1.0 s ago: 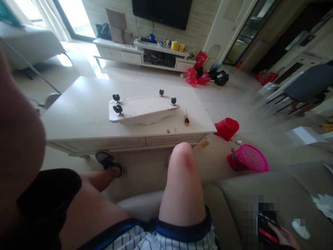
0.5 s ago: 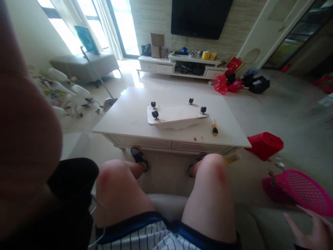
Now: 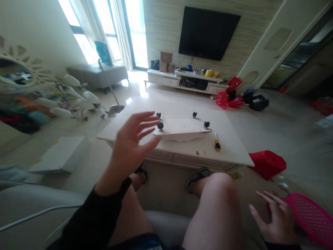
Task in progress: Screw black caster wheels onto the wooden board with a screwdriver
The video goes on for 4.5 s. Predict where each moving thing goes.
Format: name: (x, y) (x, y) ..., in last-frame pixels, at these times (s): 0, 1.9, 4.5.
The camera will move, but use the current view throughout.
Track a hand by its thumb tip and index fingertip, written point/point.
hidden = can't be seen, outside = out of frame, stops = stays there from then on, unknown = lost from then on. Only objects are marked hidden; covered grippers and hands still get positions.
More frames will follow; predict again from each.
white wooden board with casters: (181, 127) (178, 128) (166, 124)
yellow and black screwdriver: (217, 143) (186, 121) (196, 140)
black caster wheel: (160, 126) (162, 131) (144, 122)
left hand: (164, 137)/(158, 122) (160, 138)/(156, 136) (141, 129)/(140, 127)
right hand: (252, 204)/(256, 193) (192, 115)/(192, 118) (198, 130)/(197, 132)

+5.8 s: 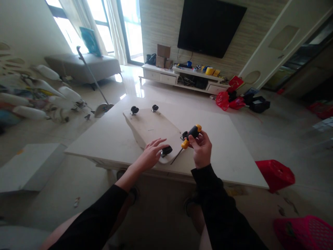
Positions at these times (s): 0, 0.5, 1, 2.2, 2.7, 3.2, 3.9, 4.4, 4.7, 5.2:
yellow and black screwdriver: (186, 143) (183, 142) (182, 141) (177, 142) (175, 142) stops
left hand: (158, 153)/(170, 146) (162, 154)/(168, 150) (161, 153)/(168, 149) (154, 153)/(165, 145) (155, 152)/(165, 145) (155, 152)/(165, 145) (159, 150)/(166, 144) (171, 151)/(170, 151) stops
right hand: (189, 135)/(194, 130) (185, 134)/(192, 131) (183, 135)/(192, 130) (177, 138)/(187, 131) (175, 141)/(184, 128) (177, 136)/(186, 127) (177, 137)/(182, 127) (173, 137)/(182, 125) (175, 135)/(182, 127) (171, 136)/(181, 123)

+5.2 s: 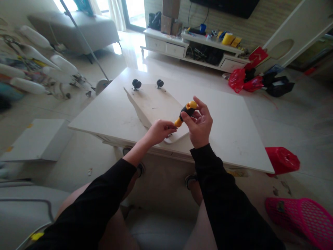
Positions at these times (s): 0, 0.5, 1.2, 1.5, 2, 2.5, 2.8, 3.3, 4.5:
left hand: (177, 131)/(176, 132) (178, 131)/(175, 131) (177, 131)/(177, 131) (178, 132)/(174, 132) (177, 132)/(175, 132) (175, 131)/(176, 131) (177, 133)/(173, 132) (165, 139)/(166, 139) (165, 138)/(166, 137)
right hand: (180, 113)/(192, 98) (178, 114)/(187, 107) (181, 112)/(189, 106) (177, 114)/(191, 106) (179, 112)/(190, 107) (179, 113)/(190, 107) (176, 115)/(186, 108) (184, 113)/(190, 107) (185, 112)/(197, 100)

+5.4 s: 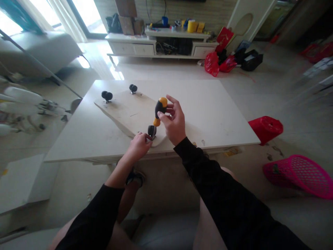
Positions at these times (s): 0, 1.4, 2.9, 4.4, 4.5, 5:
yellow and black screwdriver: (158, 118) (165, 116) (169, 117) stops
left hand: (150, 142)/(151, 141) (151, 140)/(152, 140) (153, 141)/(152, 140) (145, 137)/(143, 137) stops
right hand: (159, 113)/(164, 97) (163, 104)/(176, 99) (166, 104)/(177, 99) stops

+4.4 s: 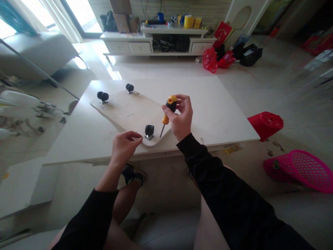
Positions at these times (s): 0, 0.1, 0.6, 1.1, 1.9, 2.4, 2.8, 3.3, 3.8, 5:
yellow and black screwdriver: (166, 117) (167, 117) (167, 117) (167, 117) (169, 115) (169, 115) (169, 115) (165, 112) (163, 115) (156, 119)
left hand: (142, 137)/(141, 137) (143, 137)/(141, 137) (144, 138)/(141, 135) (143, 138)/(141, 134) (149, 138)/(144, 133) (148, 137)/(144, 131) (146, 137)/(143, 131) (144, 135)/(139, 129) (147, 138)/(143, 129) (138, 135)/(139, 130)
right hand: (162, 104)/(173, 99) (162, 104)/(173, 99) (162, 105)/(173, 99) (162, 104)/(173, 99) (175, 98)/(186, 99) (174, 98)/(185, 99) (175, 97)/(187, 100) (171, 99)/(183, 95) (164, 103)/(178, 92) (153, 112)/(164, 98)

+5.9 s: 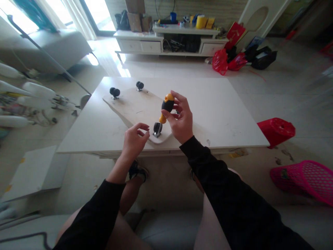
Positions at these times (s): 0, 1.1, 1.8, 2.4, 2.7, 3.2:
left hand: (148, 132)/(149, 129) (149, 135)/(151, 132) (149, 138)/(149, 133) stops
right hand: (162, 110)/(170, 92) (163, 108)/(171, 99) (171, 108)/(171, 100) (163, 108)/(171, 100) (170, 106)/(171, 101) (167, 107)/(172, 101)

